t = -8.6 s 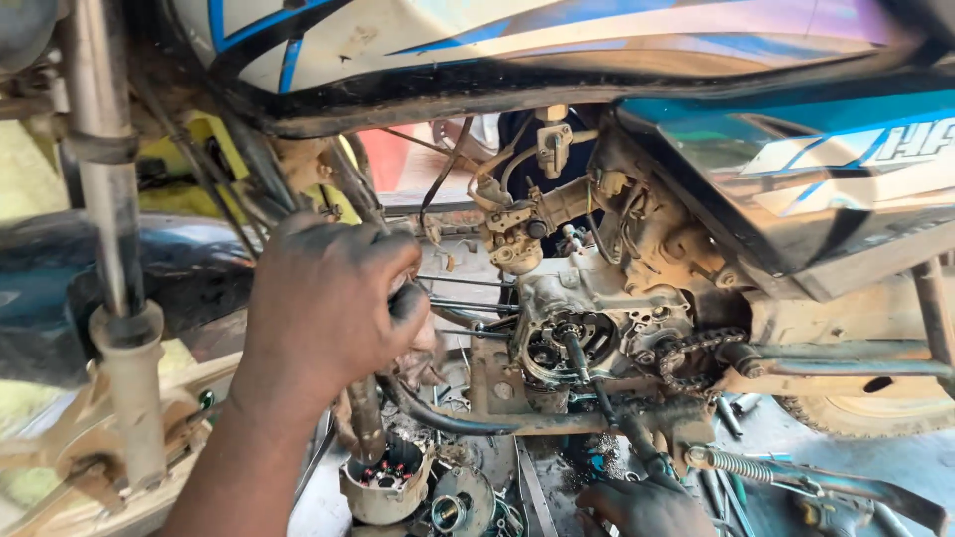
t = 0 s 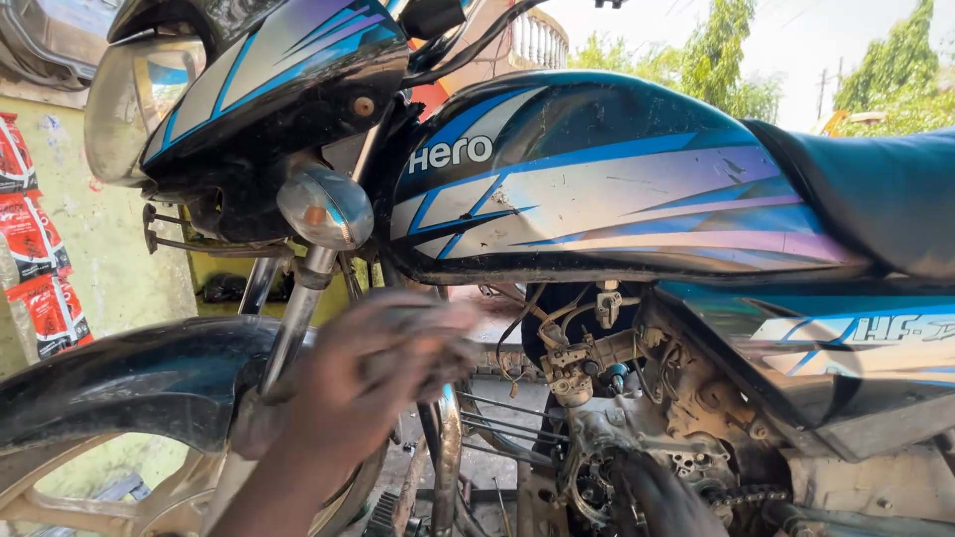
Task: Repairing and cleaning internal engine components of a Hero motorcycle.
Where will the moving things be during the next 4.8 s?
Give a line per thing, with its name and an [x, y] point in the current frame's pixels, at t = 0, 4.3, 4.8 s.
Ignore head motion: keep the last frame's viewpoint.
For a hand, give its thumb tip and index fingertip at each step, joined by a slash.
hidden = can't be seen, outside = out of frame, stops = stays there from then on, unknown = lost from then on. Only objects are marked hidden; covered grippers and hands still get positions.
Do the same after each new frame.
dirty brownish cloth rag: [425, 355] outside outside
left hand: [417, 332]/[426, 303] outside/[637, 528] unknown
right hand: [620, 497]/[621, 458] [637, 466]/[647, 458] [631, 466]/[640, 460]

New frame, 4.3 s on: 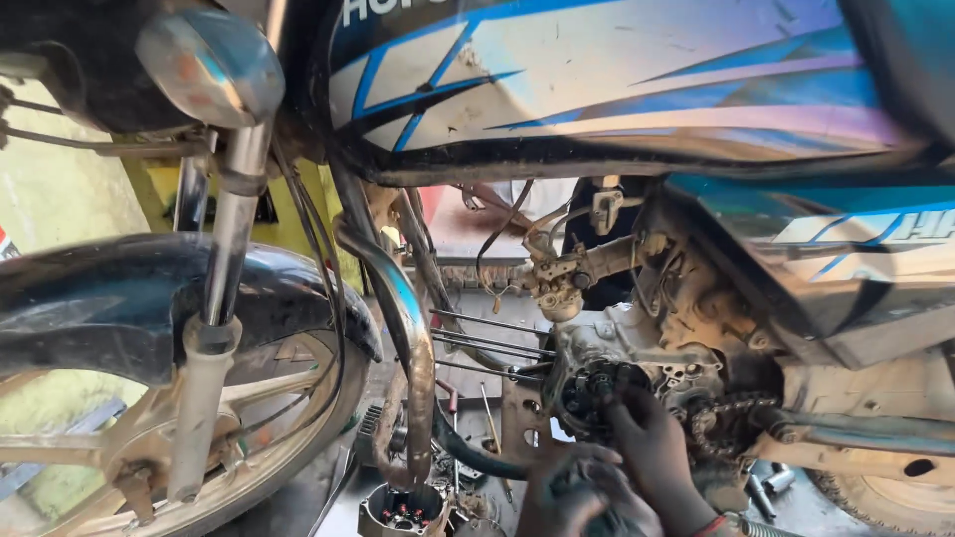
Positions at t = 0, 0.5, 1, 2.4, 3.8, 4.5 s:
dirty brownish cloth rag: [582, 495] [596, 509] [612, 524] [618, 526] [626, 523] [614, 518]
right hand: [612, 402]/[622, 394] [606, 403]/[615, 396] [607, 402]/[615, 395] [604, 398]/[614, 382] [599, 397]/[600, 377] [603, 392]/[611, 388]

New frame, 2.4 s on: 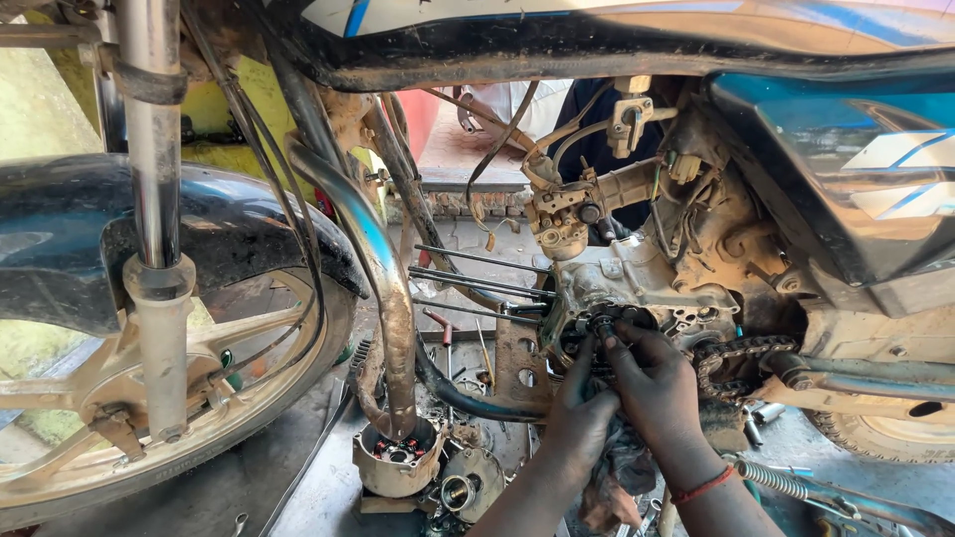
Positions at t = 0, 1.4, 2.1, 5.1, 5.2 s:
dirty brownish cloth rag: [618, 474] [626, 472] [613, 466] outside outside
left hand: [616, 398]/[593, 335] [618, 388]/[606, 329] [612, 381]/[587, 322] outside/[513, 523] unknown

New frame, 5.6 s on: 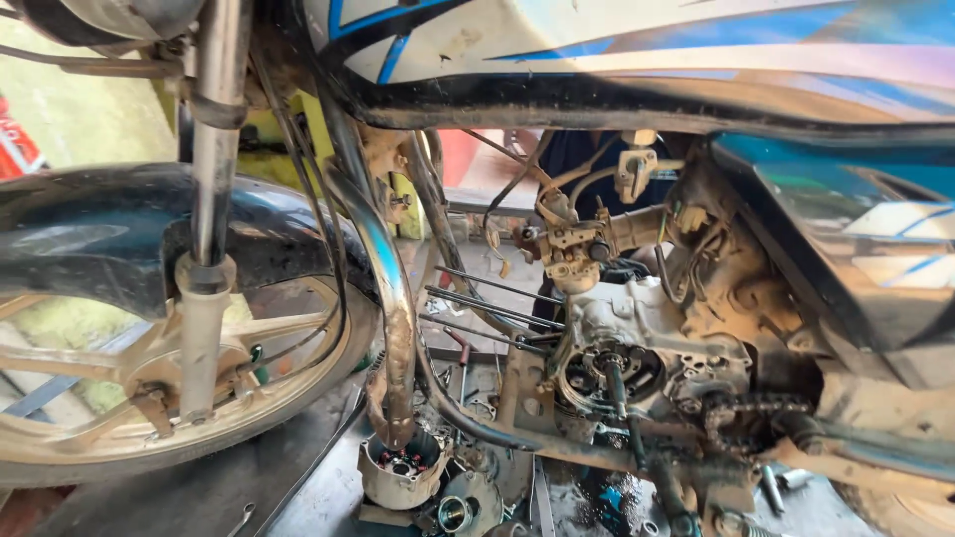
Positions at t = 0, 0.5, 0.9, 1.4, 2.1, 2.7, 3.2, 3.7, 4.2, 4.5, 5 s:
dirty brownish cloth rag: outside [548, 496] [620, 450] [623, 451] [626, 442] [632, 429] [624, 439] [629, 431] [624, 439] hidden hidden

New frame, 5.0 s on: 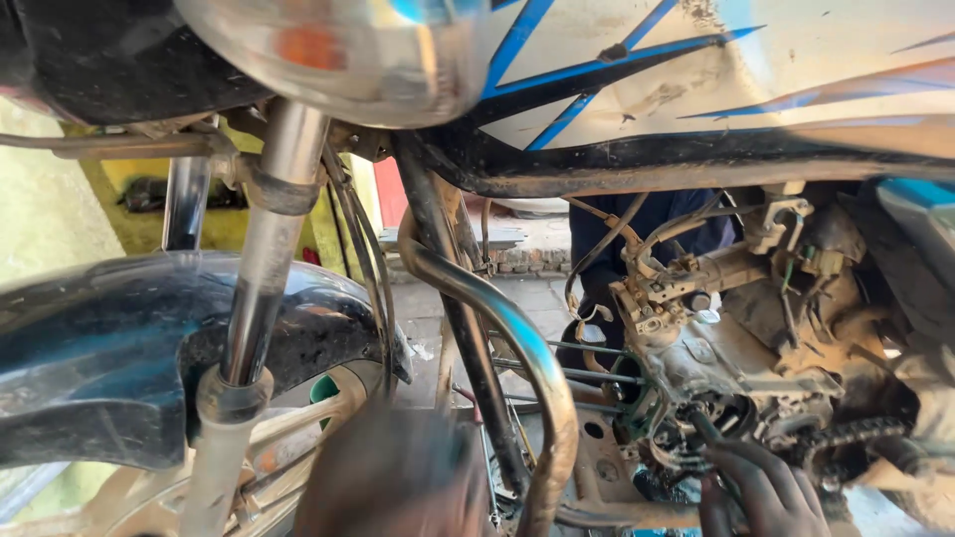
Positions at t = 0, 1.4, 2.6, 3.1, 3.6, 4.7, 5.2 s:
dirty brownish cloth rag: hidden [478, 383] [524, 333] hidden hidden [500, 406] [523, 349]
left hand: [499, 486]/[498, 442] [524, 332]/[516, 306] [528, 300]/[505, 272] unknown
right hand: [711, 476]/[720, 452] [695, 436]/[709, 461] [714, 476]/[718, 433] [734, 474]/[743, 439] [730, 464]/[726, 429] [706, 410]/[701, 439] [729, 439]/[759, 445]

